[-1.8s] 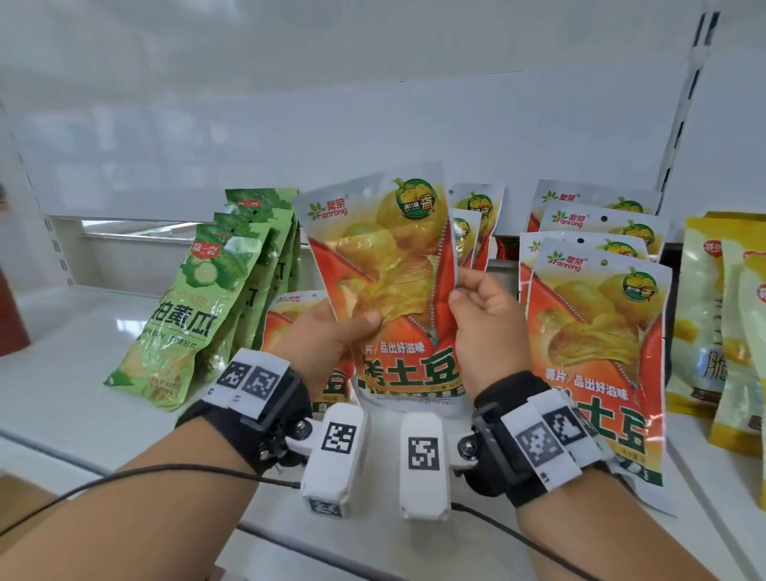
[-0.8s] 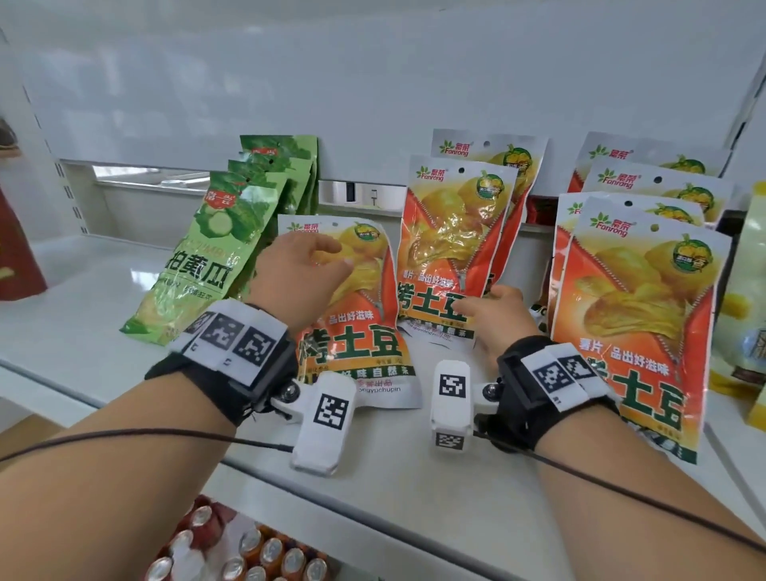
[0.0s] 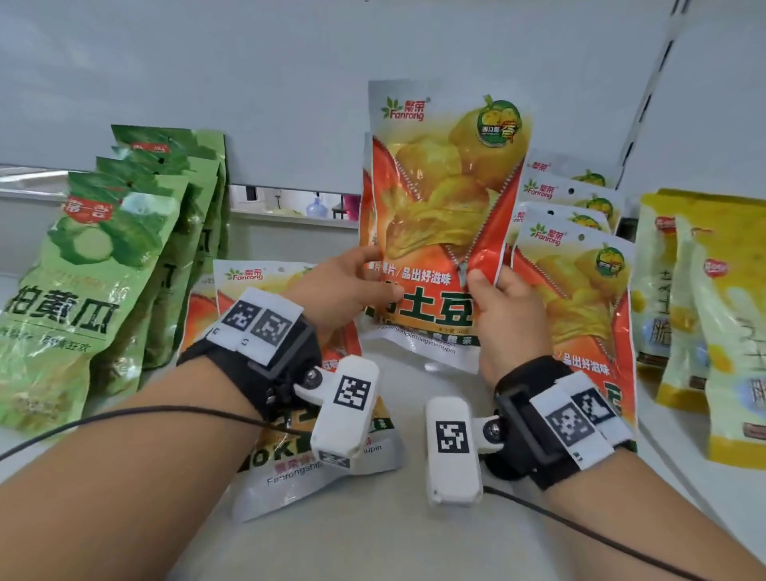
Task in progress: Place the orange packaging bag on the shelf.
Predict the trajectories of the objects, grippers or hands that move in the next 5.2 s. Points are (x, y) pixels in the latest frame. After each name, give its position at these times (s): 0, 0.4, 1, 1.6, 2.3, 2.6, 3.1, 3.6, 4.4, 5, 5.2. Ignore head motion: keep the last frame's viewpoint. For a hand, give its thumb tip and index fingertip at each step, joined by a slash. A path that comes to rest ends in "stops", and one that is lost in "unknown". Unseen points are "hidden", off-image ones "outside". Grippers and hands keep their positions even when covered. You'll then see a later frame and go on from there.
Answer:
orange potato snack bag: (443, 222) (409, 225) (417, 241) (439, 283) (407, 238) (437, 273) (420, 257) (432, 228) (400, 231) (382, 198) (471, 220)
left hand: (400, 290)/(384, 259) (379, 260)/(377, 267) (380, 266)/(379, 268) (392, 283)/(404, 254) (375, 263)/(377, 238) (417, 286)/(434, 282) (375, 261)/(388, 258) (397, 285)/(412, 278) (390, 291)/(393, 257) (380, 271)/(384, 248) (378, 238)/(422, 267)
right hand: (466, 269)/(454, 277) (412, 327)/(441, 289) (437, 294)/(444, 287) (524, 235)/(486, 242) (470, 252)/(478, 258) (445, 253)/(454, 234) (474, 250)/(460, 241) (478, 257)/(467, 251) (439, 289)/(439, 269) (449, 269)/(463, 254) (401, 292)/(416, 261)

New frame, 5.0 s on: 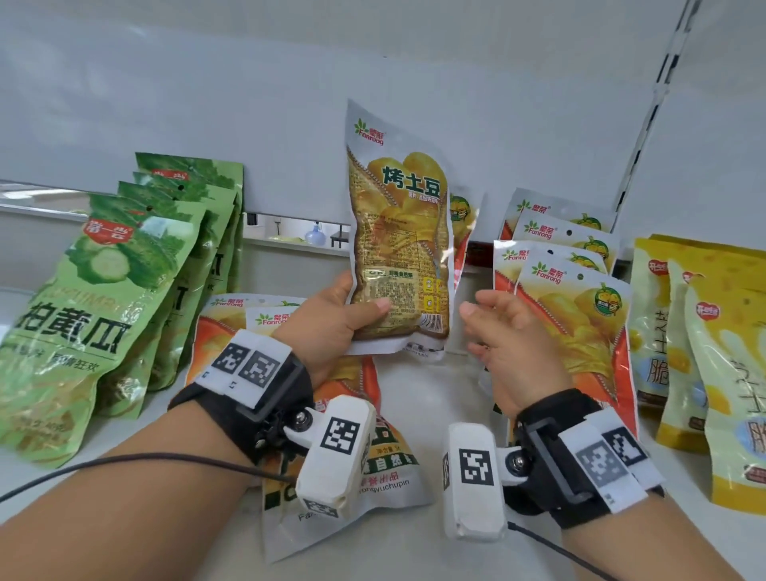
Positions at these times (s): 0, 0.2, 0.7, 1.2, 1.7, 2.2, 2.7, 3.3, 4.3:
orange potato snack bag: (399, 234) (476, 260) (389, 286) (292, 328) (305, 334) (279, 315) stops
orange potato snack bag: (462, 234) (462, 234) (462, 234) (422, 263) (416, 255) (442, 285) (469, 305) (489, 296) (469, 294)
left hand: (390, 301)/(392, 279) (393, 270)/(432, 299) (328, 325)/(297, 276) (257, 334)/(220, 293) (329, 276)/(329, 275) (392, 213)/(412, 230) (406, 202)/(418, 246) (423, 290)/(439, 306) (414, 312)/(427, 316)
right hand: (456, 302)/(470, 289) (411, 323)/(424, 293) (390, 330)/(382, 324) (408, 286)/(434, 285) (423, 266)/(431, 278) (478, 237)/(463, 240) (518, 261)/(501, 275) (509, 304)/(502, 314) (495, 321)/(482, 315)

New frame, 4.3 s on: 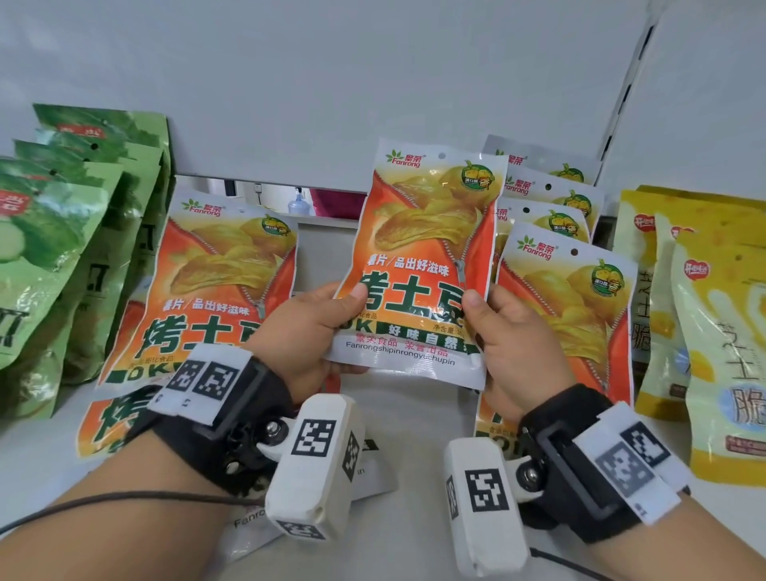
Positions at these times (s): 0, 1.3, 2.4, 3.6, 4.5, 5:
orange potato snack bag: (425, 261) (488, 219) (440, 255) (507, 258) (416, 353) (407, 342)
orange potato snack bag: (565, 335) (565, 335) (565, 335) (565, 335) (560, 356) (556, 354)
left hand: (366, 285)/(385, 288) (373, 267)/(377, 255) (394, 324)/(394, 286) (372, 193)/(436, 226) (384, 278)/(350, 243) (515, 286)/(478, 277)
right hand: (460, 291)/(445, 285) (418, 321)/(420, 283) (454, 278)/(456, 253) (456, 273)/(468, 244) (600, 285)/(625, 263) (611, 303)/(633, 283)

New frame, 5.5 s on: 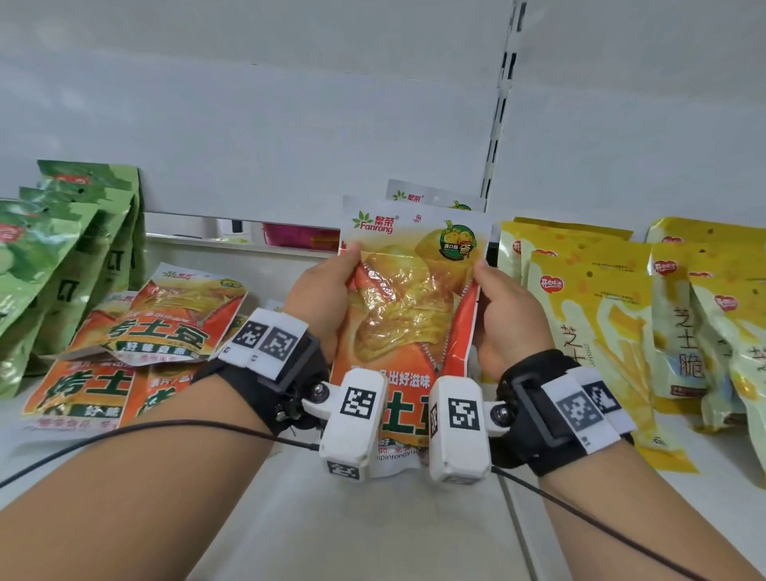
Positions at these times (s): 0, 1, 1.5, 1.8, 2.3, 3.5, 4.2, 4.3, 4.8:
orange potato snack bag: (405, 323) (403, 291) (405, 269) (398, 265) (384, 261) (399, 283) (406, 300) (408, 301) (396, 302)
left hand: (357, 240)/(378, 266) (365, 317)/(373, 316) (374, 332)/(380, 315) (368, 321)/(375, 310) (362, 311)/(363, 302) (369, 329)/(361, 293) (369, 325)/(373, 330) (369, 309)/(377, 319) (349, 300)/(356, 272)
right hand: (470, 257)/(445, 266) (436, 312)/(433, 318) (429, 317)/(426, 314) (399, 367)/(404, 340) (402, 357)/(415, 325) (413, 323)/(417, 307) (441, 297)/(428, 291) (457, 285)/(427, 279) (441, 287)/(436, 262)

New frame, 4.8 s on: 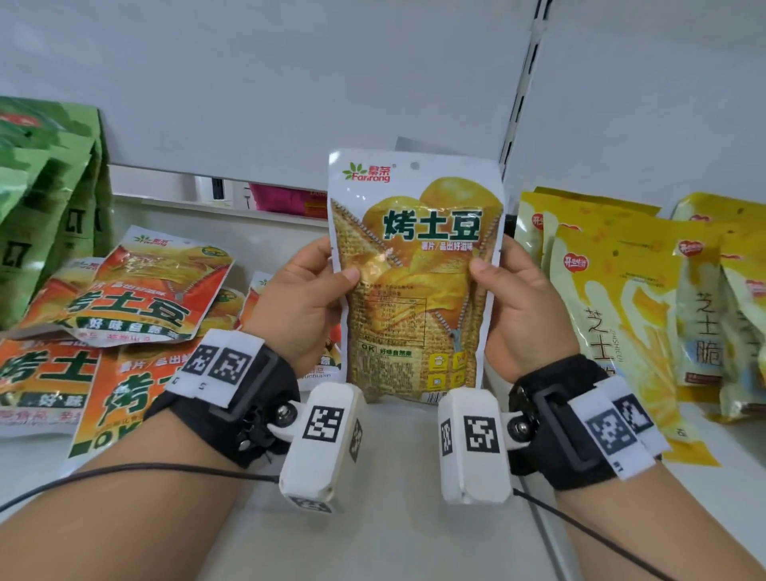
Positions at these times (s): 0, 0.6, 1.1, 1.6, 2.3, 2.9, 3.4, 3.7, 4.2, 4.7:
orange potato snack bag: (415, 278) (361, 260) (305, 178) (281, 247) (364, 309) (319, 322) (296, 367) stops
orange potato snack bag: (473, 286) (473, 286) (473, 286) (402, 283) (466, 275) (473, 271) (449, 285) (440, 290) (425, 247) (434, 211)
left hand: (355, 274)/(365, 242) (330, 256)/(336, 234) (259, 150)/(317, 166) (292, 262)/(273, 247) (400, 267)/(411, 252) (371, 304)/(363, 282) (395, 217)/(409, 236) (388, 223)/(399, 239) (392, 264)/(397, 260) (393, 269)/(381, 283)
right hand: (463, 262)/(459, 232) (464, 222)/(474, 207) (328, 224)/(328, 217) (409, 231)/(431, 215) (480, 266)/(480, 263) (523, 253)/(513, 246) (516, 240)/(493, 238) (473, 271)/(469, 262) (464, 282)/(460, 275) (431, 311)/(443, 283)

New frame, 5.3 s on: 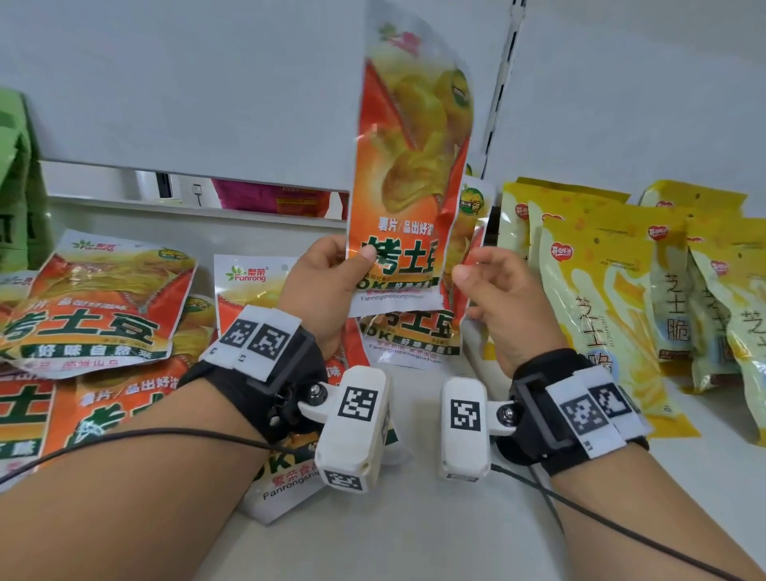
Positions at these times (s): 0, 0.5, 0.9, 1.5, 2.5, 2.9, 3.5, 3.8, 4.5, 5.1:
orange potato snack bag: (409, 162) (458, 202) (451, 197) (466, 247) (443, 215) (286, 252) (286, 287) stops
orange potato snack bag: hidden hidden hidden hidden hidden (438, 252) (454, 261) (466, 255) (457, 214) (422, 211)
left hand: (374, 248)/(372, 257) (401, 254)/(383, 234) (398, 263)/(389, 248) (409, 252)/(414, 263) (370, 214)/(362, 191) (258, 272)/(229, 274) (381, 216)/(354, 199) (414, 199)/(419, 219) (392, 262)/(391, 266) (375, 238)/(372, 250)
right hand: (447, 265)/(466, 246) (440, 305)/(437, 255) (457, 277)/(453, 252) (531, 223)/(480, 222) (398, 262)/(402, 223) (433, 252)/(457, 223) (481, 242)/(466, 253) (497, 229)/(478, 231) (471, 256)/(472, 261) (425, 313)/(442, 271)

